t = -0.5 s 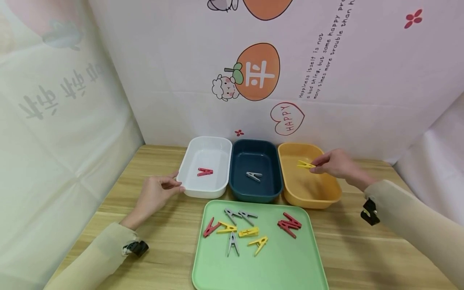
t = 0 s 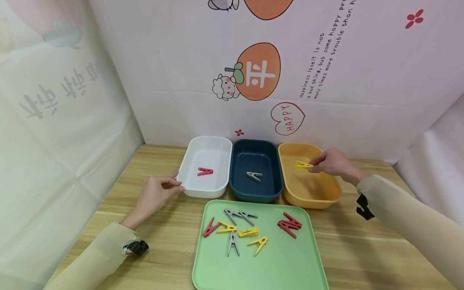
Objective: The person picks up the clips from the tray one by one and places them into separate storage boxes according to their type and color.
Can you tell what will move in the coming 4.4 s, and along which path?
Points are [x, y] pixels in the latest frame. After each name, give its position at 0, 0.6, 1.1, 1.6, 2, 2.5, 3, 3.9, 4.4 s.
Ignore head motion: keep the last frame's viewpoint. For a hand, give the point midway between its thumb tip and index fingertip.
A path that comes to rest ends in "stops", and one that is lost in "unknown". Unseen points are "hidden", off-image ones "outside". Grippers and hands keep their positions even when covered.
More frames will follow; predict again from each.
yellow clothespin: [304, 164] [303, 170] [302, 175] [303, 179] stops
right hand: [313, 169] [312, 173] [311, 173] [316, 172] [314, 188] [309, 222] [303, 237] [293, 238] [290, 238]

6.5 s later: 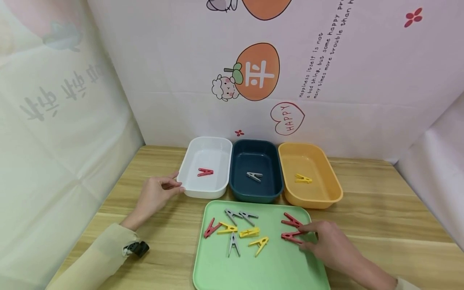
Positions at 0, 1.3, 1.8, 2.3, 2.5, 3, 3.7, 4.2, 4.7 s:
red clothespin: [291, 237] [281, 207] [270, 189] [256, 173] [249, 172] [238, 161] [219, 157] [212, 156] [209, 158]
right hand: [301, 241] [293, 210] [283, 191] [269, 176] [262, 173] [249, 163] [229, 159] [221, 156] [217, 158]

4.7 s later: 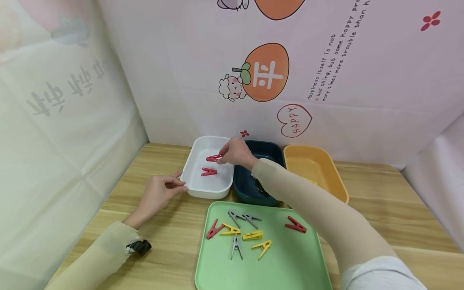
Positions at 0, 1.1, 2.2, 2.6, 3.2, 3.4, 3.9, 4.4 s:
red clothespin: [297, 226] [297, 226] [297, 226] [297, 230] [293, 234] [294, 235] [296, 237] [299, 239]
right hand: [222, 158] [245, 172] [300, 229] [297, 234] [298, 238] [300, 240] [302, 242] [305, 244]

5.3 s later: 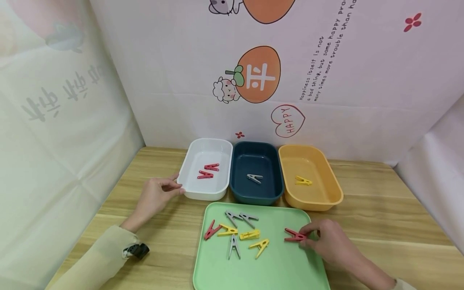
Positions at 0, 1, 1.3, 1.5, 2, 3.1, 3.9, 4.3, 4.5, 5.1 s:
red clothespin: [296, 236] [286, 217] [274, 204] [267, 196] [245, 178] [216, 162] [209, 160] [217, 175] stops
right hand: [302, 240] [292, 220] [283, 208] [276, 200] [255, 181] [224, 165] [217, 161] [217, 162] [223, 165] [258, 200]

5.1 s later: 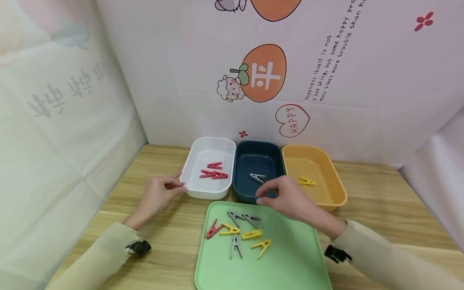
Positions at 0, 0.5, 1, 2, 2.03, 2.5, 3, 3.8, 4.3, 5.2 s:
yellow clothespin: [262, 246] [262, 246] [262, 246] [263, 247] [263, 247] [264, 248] [277, 246] [282, 244] [284, 245] [287, 239]
right hand: [262, 200] [287, 226] [295, 236] [271, 245] [271, 245] [276, 248] [287, 247] [290, 248] [291, 248] [294, 243]

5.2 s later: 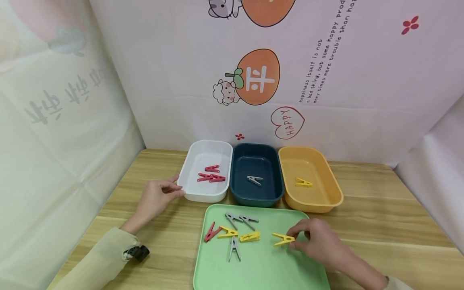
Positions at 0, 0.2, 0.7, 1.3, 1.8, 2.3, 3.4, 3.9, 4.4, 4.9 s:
yellow clothespin: [284, 239] [284, 236] [283, 226] [286, 206] [297, 184] [307, 173] [307, 168] [306, 168] [303, 170] [302, 176]
right hand: [291, 243] [291, 239] [290, 229] [294, 210] [306, 189] [316, 178] [316, 172] [314, 170] stops

